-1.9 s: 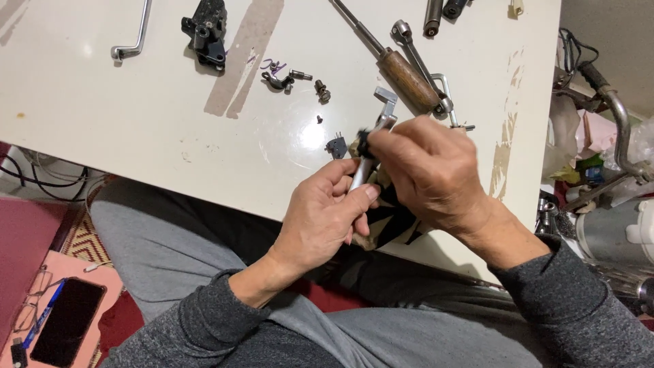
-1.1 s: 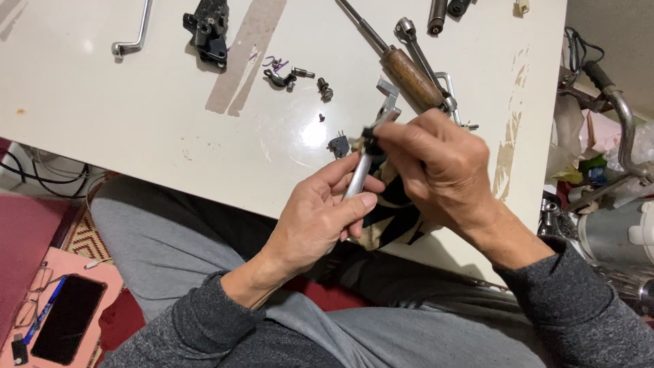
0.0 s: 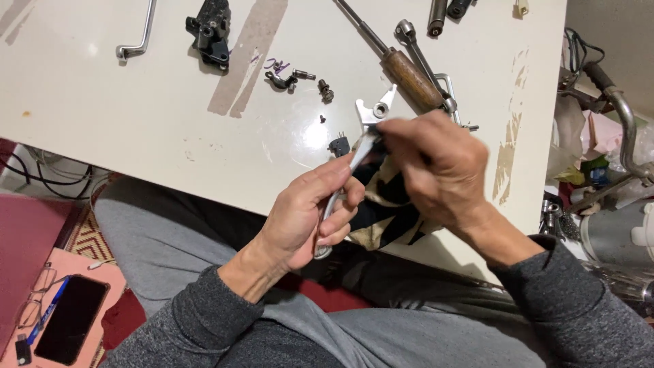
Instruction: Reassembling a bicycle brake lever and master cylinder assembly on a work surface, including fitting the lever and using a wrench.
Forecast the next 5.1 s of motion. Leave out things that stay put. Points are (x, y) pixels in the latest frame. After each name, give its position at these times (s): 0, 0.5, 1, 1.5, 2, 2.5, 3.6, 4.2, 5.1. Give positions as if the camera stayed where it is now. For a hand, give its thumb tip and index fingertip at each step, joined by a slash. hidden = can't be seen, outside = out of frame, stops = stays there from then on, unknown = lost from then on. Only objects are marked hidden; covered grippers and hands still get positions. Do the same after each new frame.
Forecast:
silver brake lever: (354, 164) (358, 160) (367, 162) (370, 165) (372, 166) (361, 163) (384, 184) stops
black and beige striped rag: (390, 199) (392, 198) (395, 200) (402, 193) (398, 195) (397, 192) (410, 195) (407, 194) (404, 194)
left hand: (339, 169)/(371, 150) (347, 170)/(371, 153) (360, 181)/(368, 148) (359, 180)/(375, 152) (362, 187)/(373, 151) (364, 192)/(362, 145) (367, 209)/(385, 177) (361, 209)/(376, 176) (358, 212)/(374, 182)
right hand: (393, 138)/(380, 130) (398, 136)/(392, 120) (390, 131)/(390, 125) (407, 124)/(403, 114) (404, 131)/(400, 123) (409, 127)/(405, 127) (421, 123)/(420, 124) (428, 136)/(414, 136) (418, 134)/(415, 150)

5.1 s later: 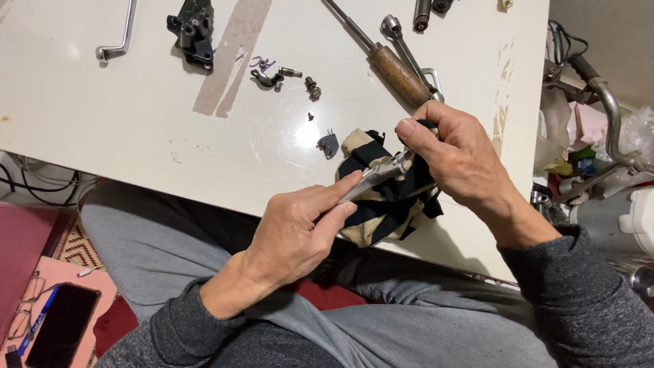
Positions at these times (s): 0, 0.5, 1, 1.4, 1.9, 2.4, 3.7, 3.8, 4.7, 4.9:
silver brake lever: (367, 181) (366, 182) (344, 175) (348, 179) (353, 182) (356, 191) (363, 172) (362, 175) (366, 162) (373, 159)
black and beige striped rag: (392, 189) (392, 188) (391, 188) (412, 165) (397, 176) (402, 175) (417, 158) (407, 160) (412, 157) (417, 157)
left hand: (346, 209)/(361, 179) (348, 211)/(364, 179) (335, 203)/(343, 168) (338, 206)/(349, 170) (344, 207)/(356, 173) (347, 214)/(362, 181) (352, 206)/(359, 166) (352, 205)/(361, 165) (362, 193)/(369, 153) (369, 190)/(375, 151)
right hand: (403, 128)/(402, 145) (403, 125)/(401, 140) (434, 171)/(419, 94) (469, 98)/(475, 90) (405, 149)/(394, 119) (412, 143)/(405, 148) (463, 105)/(443, 83) (431, 121)/(413, 87) (425, 117)/(456, 87) (433, 112)/(431, 114)

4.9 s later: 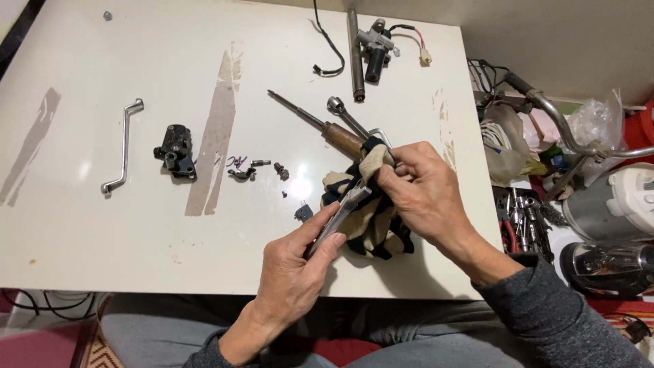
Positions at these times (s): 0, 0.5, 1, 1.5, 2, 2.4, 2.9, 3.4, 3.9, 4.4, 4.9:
silver brake lever: (338, 215) (349, 214) (346, 217) (344, 220) (324, 207) (342, 218) (341, 220) (335, 221) stops
black and beige striped rag: (374, 204) (376, 201) (382, 208) (379, 212) (366, 192) (368, 195) (370, 193) (368, 198) (367, 197) (369, 199) (370, 205)
left hand: (340, 242)/(339, 207) (349, 240)/(350, 205) (344, 243)/(346, 209) (343, 246)/(346, 213) (314, 226)/(329, 205) (334, 234)/(350, 210) (336, 237)/(348, 211) (320, 227)/(344, 222) (327, 230)/(342, 218) (333, 231)/(344, 217) (327, 228)/(346, 221)
right hand: (375, 167)/(376, 167) (376, 159)/(368, 164) (373, 171)/(360, 163) (371, 163)/(366, 176) (389, 166)/(367, 144) (371, 161)/(367, 153) (369, 156)/(365, 147) (365, 166)/(371, 149) (363, 161)/(366, 144) (365, 167)/(372, 150) (371, 177)/(364, 156)

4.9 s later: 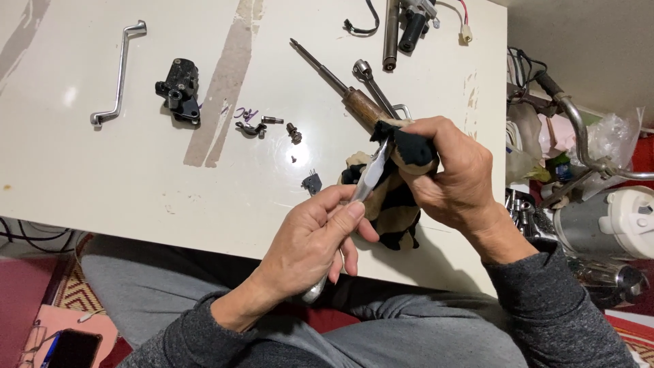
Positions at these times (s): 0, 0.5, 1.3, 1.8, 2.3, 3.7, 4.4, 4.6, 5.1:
silver brake lever: (359, 195) (354, 194) (355, 199) (359, 202) (355, 200) (351, 193) (339, 187) (344, 189) (350, 191)
black and beige striped rag: (396, 184) (392, 186) (388, 173) (391, 172) (390, 178) (379, 181) (385, 156) (375, 155) (375, 175)
left hand: (352, 202)/(369, 197) (345, 198)/(364, 196) (345, 198)/(370, 201) (349, 200)/(375, 201) (344, 199)/(370, 200) (344, 197)/(366, 204) (334, 192)/(360, 203) (338, 196)/(363, 206) (346, 200)/(365, 208)
right hand: (402, 155)/(402, 130) (402, 145)/(403, 127) (390, 149)/(388, 133) (394, 148)/(389, 134) (389, 164)/(386, 142) (360, 151)/(365, 151) (417, 113)/(376, 116) (382, 167)/(368, 154) (366, 155)/(366, 148)

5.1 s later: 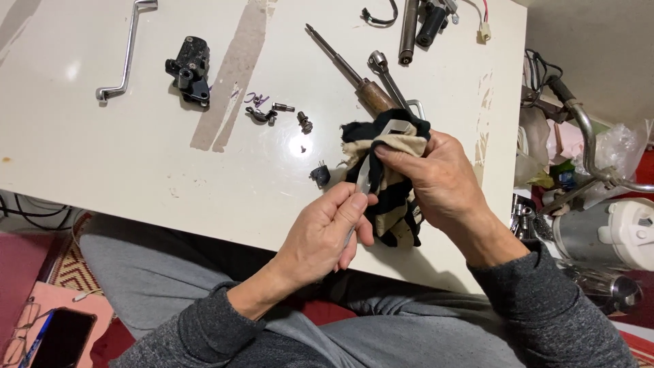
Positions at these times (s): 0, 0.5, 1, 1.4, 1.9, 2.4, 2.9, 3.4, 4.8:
silver brake lever: (362, 186) (363, 188) (366, 191) (370, 192) (368, 193) (362, 187) (368, 191) (350, 180) (360, 189)
black and beige striped rag: (388, 172) (392, 170) (396, 171) (400, 170) (400, 172) (389, 172) (396, 173) (401, 165) (389, 169)
left hand: (357, 195)/(376, 204) (357, 196)/(376, 203) (361, 199)/(380, 206) (366, 201)/(385, 206) (359, 199)/(381, 206) (356, 195)/(377, 199) (361, 200)/(380, 206) (339, 183)/(366, 192) (354, 195)/(376, 208)
right hand: (381, 151)/(382, 144) (394, 148)/(391, 145) (402, 151)/(396, 140) (397, 144)/(396, 137) (405, 151)/(405, 143) (375, 151)/(376, 144) (395, 150)/(391, 141) (428, 120)/(407, 130) (391, 148)/(386, 150)

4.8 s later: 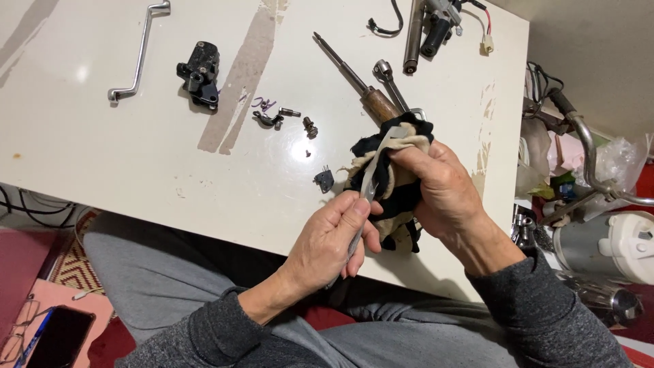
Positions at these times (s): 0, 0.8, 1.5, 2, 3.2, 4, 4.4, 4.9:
silver brake lever: (365, 194) (363, 188) (366, 192) (365, 191) (368, 192) (359, 184) (352, 180) (361, 183)
left hand: (359, 201)/(379, 213) (356, 192)/(377, 203) (361, 197)/(379, 210) (360, 197)/(379, 211) (365, 199)/(384, 212) (357, 179)/(378, 218) (350, 175)/(371, 210) (355, 188)/(374, 199)
right hand: (396, 155)/(391, 156) (408, 156)/(406, 158) (382, 152)/(382, 155) (383, 163)/(384, 153) (378, 162)/(382, 135) (375, 187)/(379, 151) (396, 167)/(410, 160) (388, 156)/(413, 172)

